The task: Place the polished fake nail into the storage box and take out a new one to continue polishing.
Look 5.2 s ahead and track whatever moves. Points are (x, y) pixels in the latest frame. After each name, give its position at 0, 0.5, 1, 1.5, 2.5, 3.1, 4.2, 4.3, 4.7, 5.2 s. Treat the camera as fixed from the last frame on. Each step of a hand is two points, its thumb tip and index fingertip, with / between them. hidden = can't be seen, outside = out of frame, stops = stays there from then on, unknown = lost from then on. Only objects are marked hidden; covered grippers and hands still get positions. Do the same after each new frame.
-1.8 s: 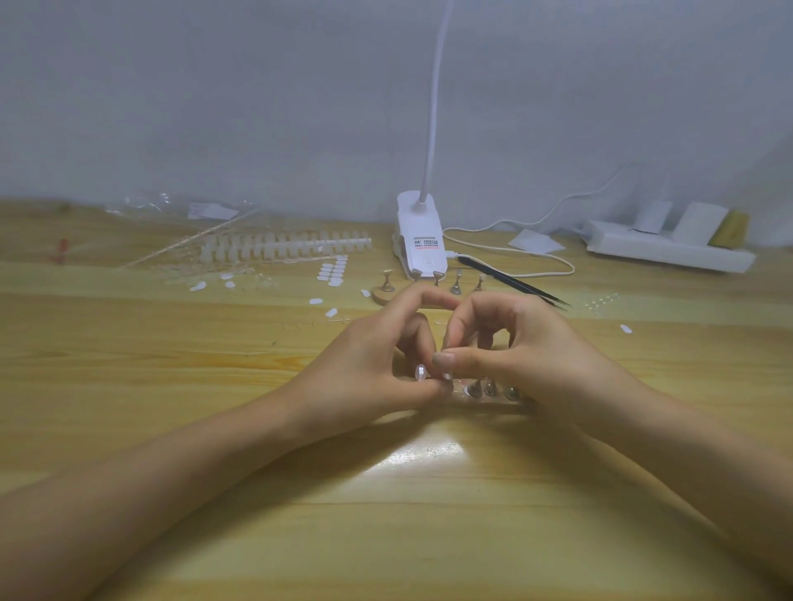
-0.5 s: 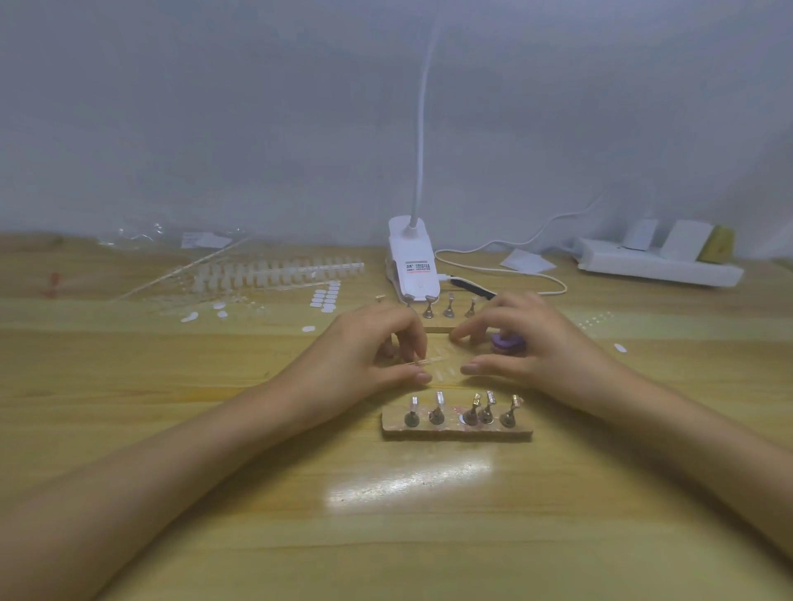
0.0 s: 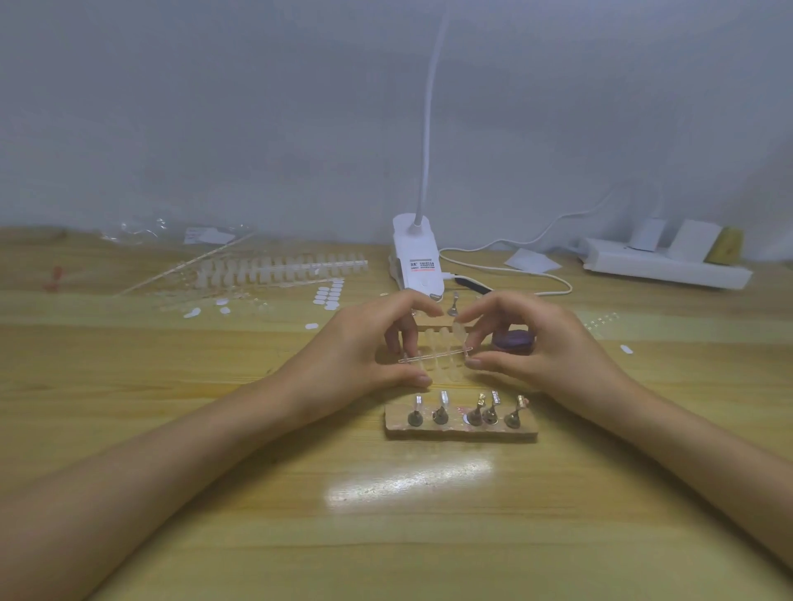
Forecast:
purple and pink nail buffer: (513, 341) (513, 341) (513, 341) (513, 341) (451, 358) (463, 327) (458, 334) (450, 353) (463, 327) (446, 356)
clear strip of fake nails: (439, 354) (436, 347) (445, 334) (444, 346) hidden hidden hidden hidden hidden hidden
clear fake nail: hidden (426, 342) (443, 327) (423, 314) (440, 337) stops
left hand: (434, 381)/(442, 318) (426, 336)/(413, 337) (438, 325)/(429, 331) (433, 320)/(413, 321) (440, 341)/(432, 342) stops
right hand: (462, 362)/(459, 325) (456, 346)/(453, 320) (466, 333)/(467, 336) (470, 345)/(465, 303) (461, 354)/(458, 341) (467, 332)/(463, 326) (462, 331)/(462, 325) (460, 341)/(457, 333) (468, 329)/(463, 323) (453, 354)/(453, 342)

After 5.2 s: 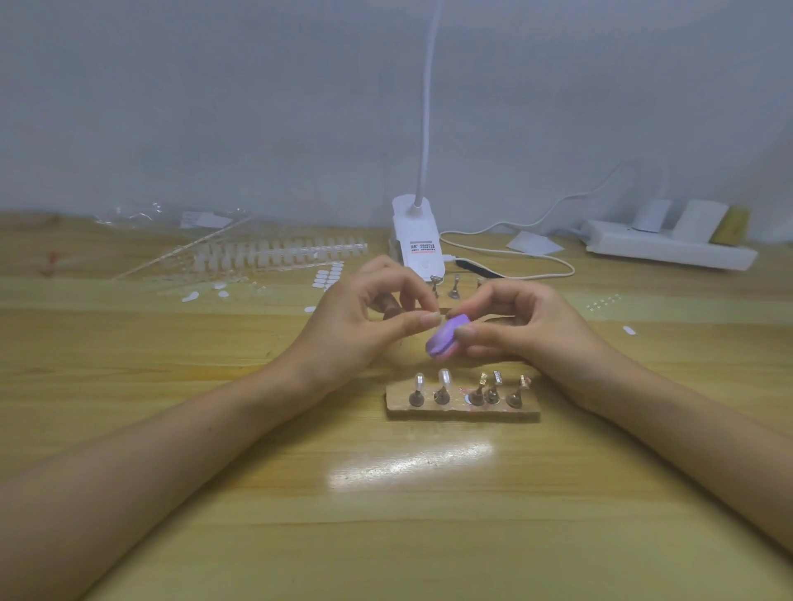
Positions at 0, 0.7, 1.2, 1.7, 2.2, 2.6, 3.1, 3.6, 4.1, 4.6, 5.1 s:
purple and pink nail buffer: (447, 336) (461, 316) (442, 352) (449, 328) (463, 305) (450, 325) (461, 313) (460, 321) (463, 311) (462, 323) (452, 343)
right hand: (454, 334)/(454, 323) (470, 306)/(465, 301) (449, 338)/(451, 329) (461, 320)/(457, 313) (472, 304)/(465, 300) (460, 313)/(458, 310) (468, 306)/(466, 304) (467, 308)/(469, 308) (469, 303)/(466, 305) (464, 307)/(461, 313) (458, 317)/(453, 320)

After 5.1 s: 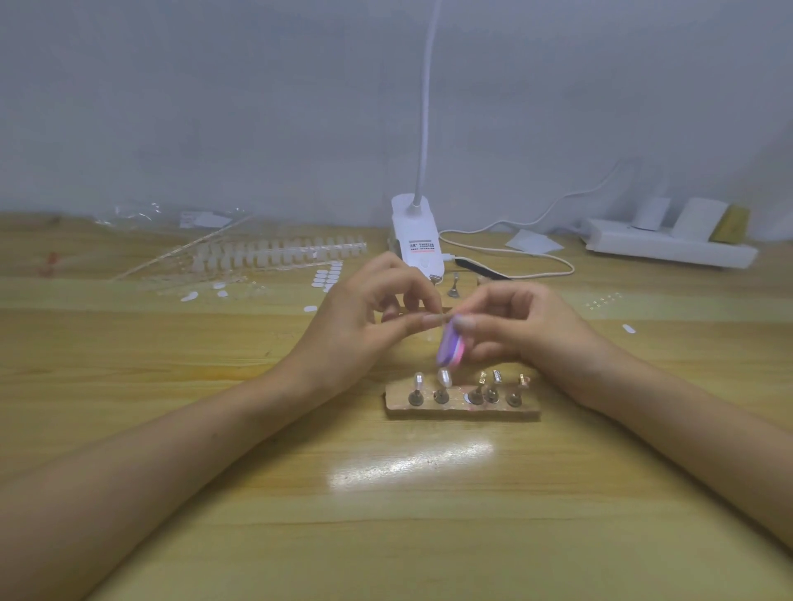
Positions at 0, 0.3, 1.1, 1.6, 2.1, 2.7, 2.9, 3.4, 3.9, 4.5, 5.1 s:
purple and pink nail buffer: (451, 342) (450, 329) (448, 334) (439, 347) (455, 319) (438, 348) (454, 321) (450, 321) (456, 315) (455, 312) (440, 335)
right hand: (457, 316)/(453, 319) (461, 310)/(453, 311) (459, 315)/(453, 313) (455, 326)/(448, 319) (468, 310)/(456, 302) (455, 328)/(445, 319) (469, 307)/(455, 301) (461, 313)/(453, 306) (468, 306)/(458, 299) (466, 311)/(457, 301) (454, 325)/(448, 314)

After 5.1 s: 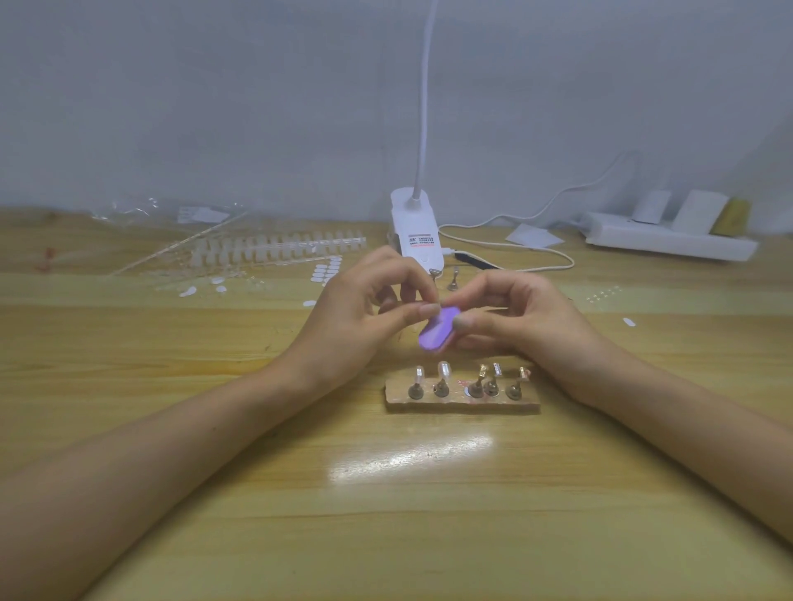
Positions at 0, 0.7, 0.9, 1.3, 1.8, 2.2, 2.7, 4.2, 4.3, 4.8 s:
purple and pink nail buffer: (440, 328) (459, 316) (449, 336) (463, 308) (452, 321) (452, 315) (444, 335) (487, 334) stops
clear fake nail: (440, 305) (446, 313) (445, 310) (443, 307) (439, 305) (440, 303) (442, 309) (468, 312) (471, 311) (488, 319)
left hand: (435, 310)/(432, 310) (442, 316)/(437, 317) (439, 312)/(436, 312) (438, 311)/(436, 312) (436, 310)/(432, 310) (437, 311)/(435, 311) (437, 313)/(435, 314) (469, 309)/(470, 320) (474, 309)/(474, 320) (508, 334)/(487, 317)
right hand: (455, 318)/(448, 308) (466, 296)/(459, 300) (453, 315)/(451, 317) (467, 296)/(462, 303) (461, 305)/(453, 306) (463, 305)/(450, 302) (457, 314)/(443, 308) (464, 336)/(451, 299) (468, 329)/(461, 300) (484, 336)/(492, 316)

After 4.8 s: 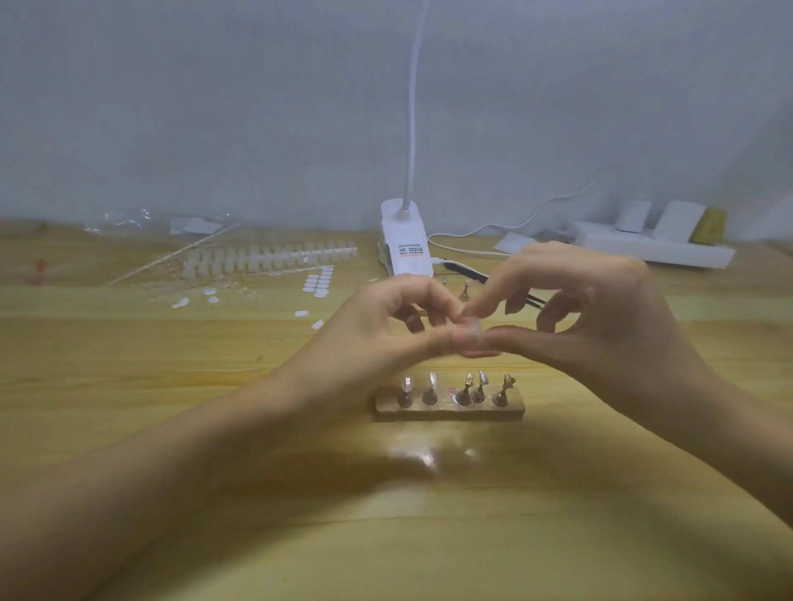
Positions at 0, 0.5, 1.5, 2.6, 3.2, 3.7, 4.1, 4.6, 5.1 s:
purple and pink nail buffer: (478, 349) (478, 349) (478, 349) hidden (500, 330) stops
clear fake nail: (473, 328) (471, 373) (459, 379) stops
left hand: (491, 344)/(471, 327) (483, 386)/(483, 324) (474, 390)/(470, 305) (483, 409)/(479, 301) (421, 351)/(419, 340) (425, 357)/(431, 304) (437, 362)/(460, 297) (440, 334)/(430, 330) (445, 321)/(434, 327)
right hand: (468, 346)/(475, 326) (464, 390)/(469, 373) (455, 393)/(461, 381) (465, 336)/(468, 348) (482, 334)/(484, 324) (444, 355)/(445, 337) (451, 348)/(454, 322) (447, 346)/(447, 314) (458, 328)/(452, 324)

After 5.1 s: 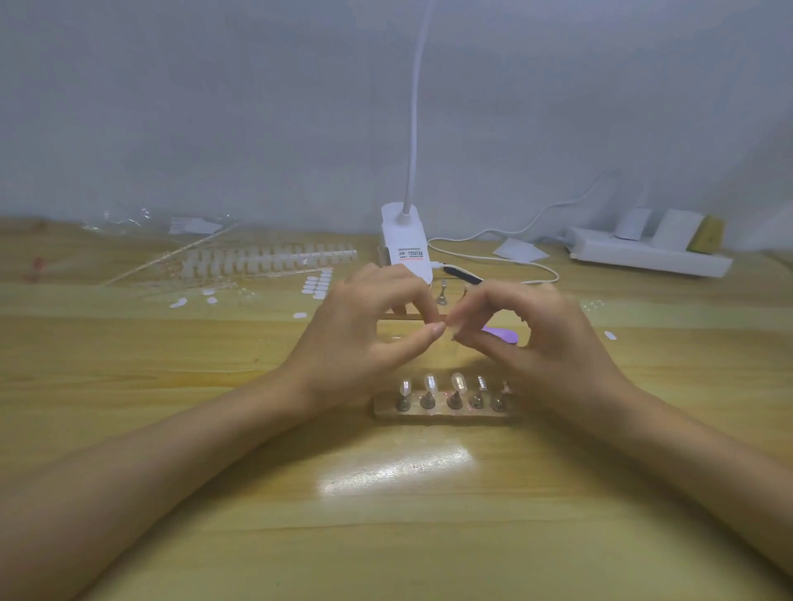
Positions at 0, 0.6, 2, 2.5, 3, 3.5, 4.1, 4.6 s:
purple and pink nail buffer: (499, 336) (499, 336) (458, 328) (455, 333) (446, 351) (442, 353) (463, 317) (453, 339)
clear strip of fake nails: (425, 335) (437, 341) (426, 352) stops
clear fake nail: (444, 323) (426, 303) (440, 322) stops
left hand: (444, 325)/(433, 331) (429, 307)/(417, 312) (443, 329)/(436, 326) stops
right hand: (457, 333)/(451, 328) (460, 338)/(444, 302) (464, 327)/(466, 290) (458, 331)/(459, 280) (451, 339)/(451, 275) (448, 342)/(449, 273) (467, 317)/(475, 260) (458, 334)/(460, 267)

